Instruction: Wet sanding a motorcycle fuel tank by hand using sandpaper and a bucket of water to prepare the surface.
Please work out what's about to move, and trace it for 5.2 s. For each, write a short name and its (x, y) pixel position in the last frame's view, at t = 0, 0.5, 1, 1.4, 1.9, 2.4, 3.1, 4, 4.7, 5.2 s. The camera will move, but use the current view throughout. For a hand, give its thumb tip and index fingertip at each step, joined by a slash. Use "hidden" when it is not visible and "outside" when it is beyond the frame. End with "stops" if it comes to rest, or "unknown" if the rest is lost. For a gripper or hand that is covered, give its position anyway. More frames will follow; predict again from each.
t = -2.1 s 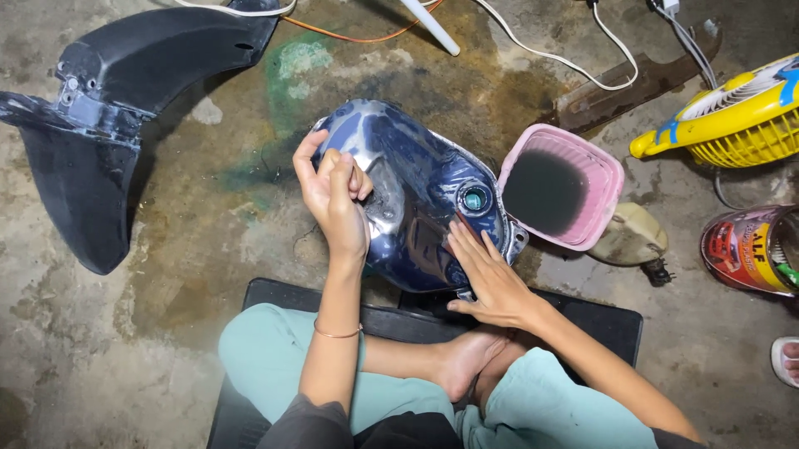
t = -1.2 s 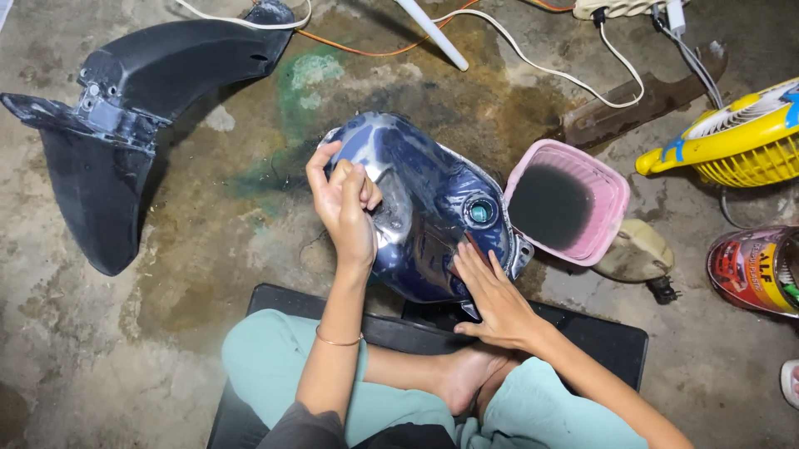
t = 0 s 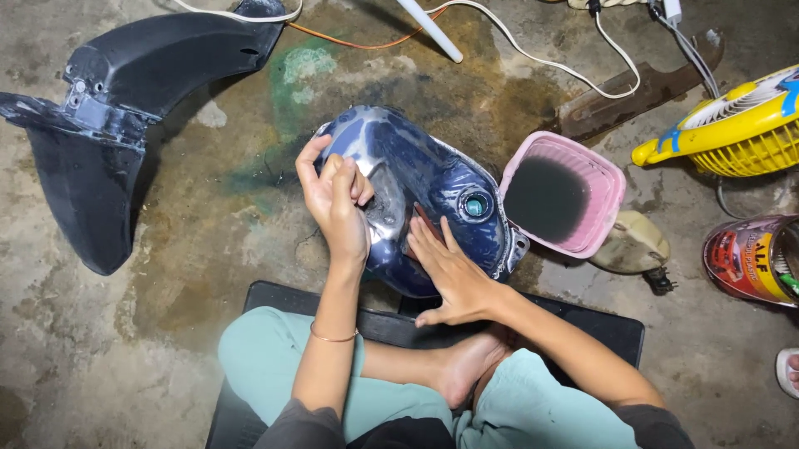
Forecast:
reddish-brown sandpaper: (418, 221) (448, 251) (433, 239) (433, 240) (442, 243) (415, 208) (422, 225) (417, 212) (438, 242) (421, 238)
right hand: (412, 327)/(403, 235) (442, 353)/(433, 267) (431, 346)/(419, 259) (432, 346)/(419, 260) (437, 343)/(427, 262) (406, 315)/(399, 225) (420, 320)/(413, 237) (404, 318)/(402, 225) (430, 350)/(425, 258) (410, 359)/(409, 257)

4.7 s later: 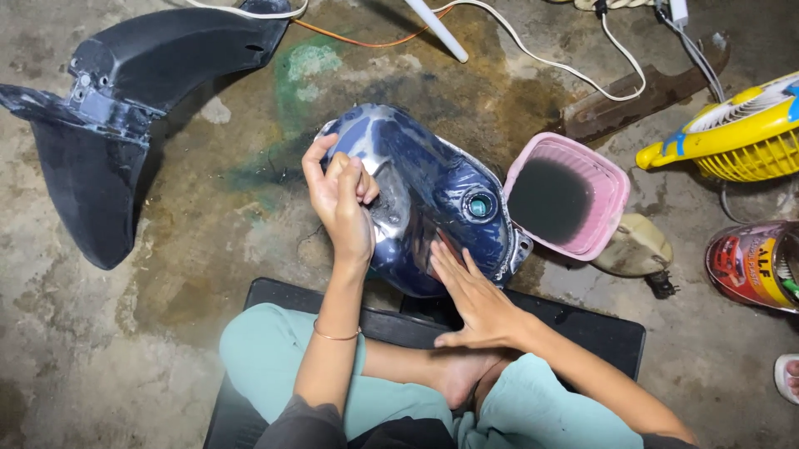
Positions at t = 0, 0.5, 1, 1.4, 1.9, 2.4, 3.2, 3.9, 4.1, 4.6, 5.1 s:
reddish-brown sandpaper: (442, 242) (425, 237) (429, 243) (442, 223) (434, 245) (443, 251) (430, 223) (448, 247) (432, 226) (440, 245) (449, 272)
right hand: (432, 349)/(429, 258) (413, 358)/(413, 256) (436, 270)/(423, 257) (413, 287)/(424, 231) (418, 328)/(424, 252) (423, 324)/(428, 259) (422, 274)/(414, 235) (442, 295)/(432, 260) (425, 279)/(417, 239) (433, 305)/(428, 257) (444, 300)/(432, 287)

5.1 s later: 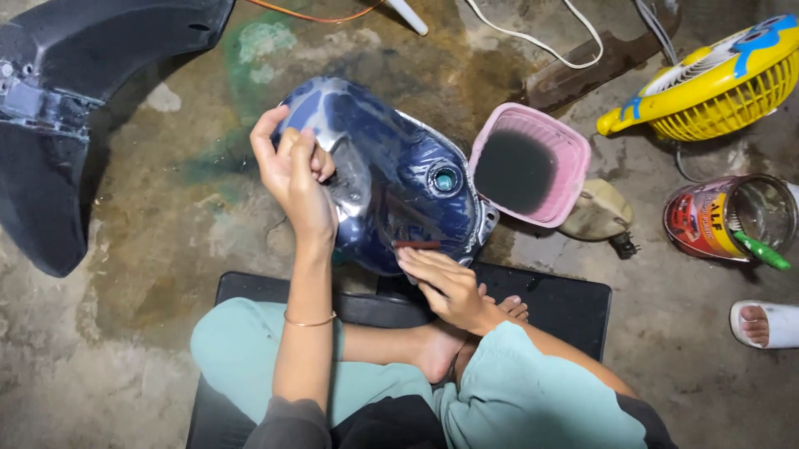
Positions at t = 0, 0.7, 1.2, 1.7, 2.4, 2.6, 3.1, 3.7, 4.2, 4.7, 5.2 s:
reddish-brown sandpaper: (416, 248) (508, 164) (510, 165) (496, 172) (495, 163) (483, 159) (406, 237) (389, 197) (388, 195) (391, 213) (383, 202)
right hand: (413, 277)/(399, 264) (502, 180)/(492, 169) (519, 161)/(516, 147) (508, 169)/(507, 159) (501, 163)/(502, 162) (478, 168)/(481, 160) (405, 286)/(400, 243) (376, 272)/(377, 204) (386, 268)/(380, 210) (388, 276)/(380, 223) (371, 274)/(371, 212)

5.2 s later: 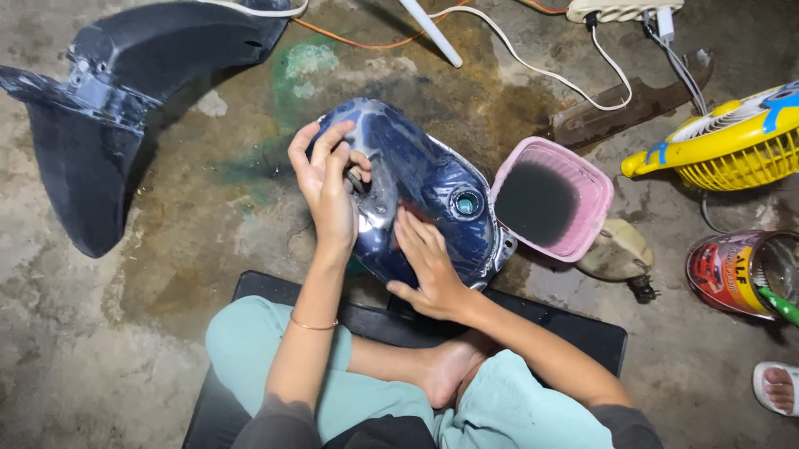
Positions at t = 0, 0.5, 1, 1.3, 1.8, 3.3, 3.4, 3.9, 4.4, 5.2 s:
reddish-brown sandpaper: (407, 217) (415, 220) (424, 225) (436, 240) (436, 246) (420, 240) (418, 227) (419, 203) (418, 212) (438, 244)
right hand: (388, 284)/(395, 225) (392, 286)/(401, 225) (402, 292)/(408, 232) (414, 310)/(419, 248) (416, 311)/(419, 251) (411, 309)/(407, 246) (408, 295)/(406, 238) (397, 275)/(406, 210) (408, 291)/(405, 223) (449, 270)/(433, 256)

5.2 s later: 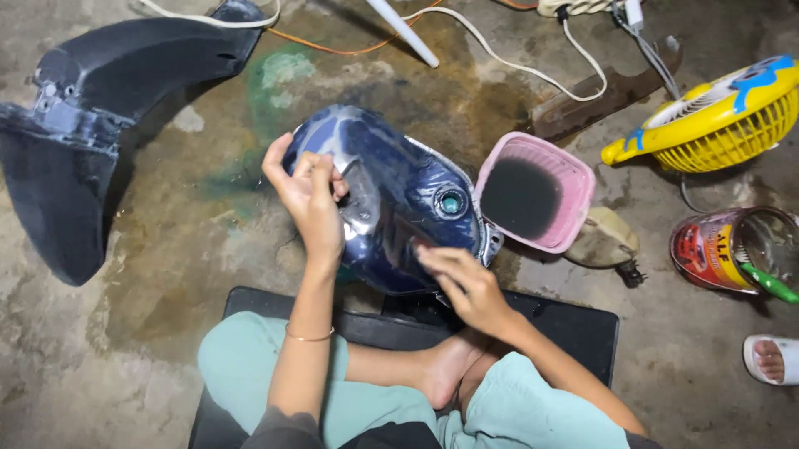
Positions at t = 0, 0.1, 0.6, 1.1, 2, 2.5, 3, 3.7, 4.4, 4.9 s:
reddish-brown sandpaper: (423, 249) (455, 222) (502, 209) (501, 218) (397, 239) (396, 243) (401, 242) (396, 229) (397, 238) (396, 237)
right hand: (436, 275)/(419, 262) (462, 239)/(451, 226) (502, 218)/(498, 211) (505, 224)/(499, 218) (390, 282)/(389, 244) (380, 302)/(386, 250) (385, 305)/(392, 248) (376, 294)/(388, 234) (377, 308)/(389, 243) (377, 312)/(389, 247)

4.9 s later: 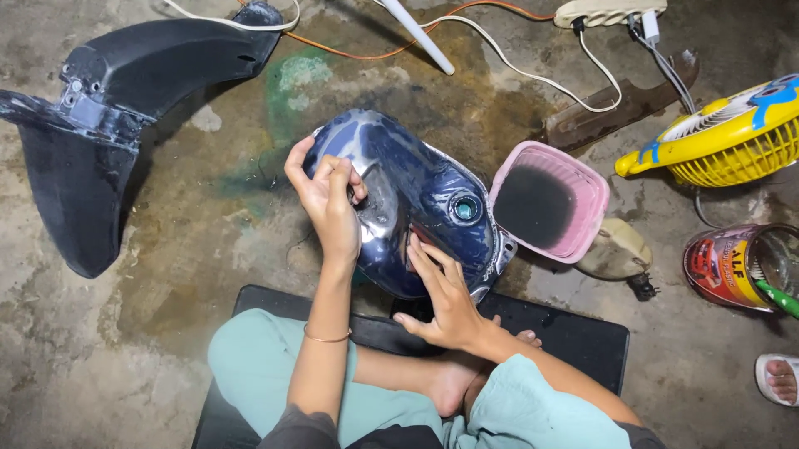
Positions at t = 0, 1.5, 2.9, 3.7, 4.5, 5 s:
right hand: (393, 314)/(408, 249) (390, 301)/(404, 233) (403, 324)/(413, 258) (390, 302)/(405, 236) (396, 322)/(410, 248) (392, 308)/(406, 236)

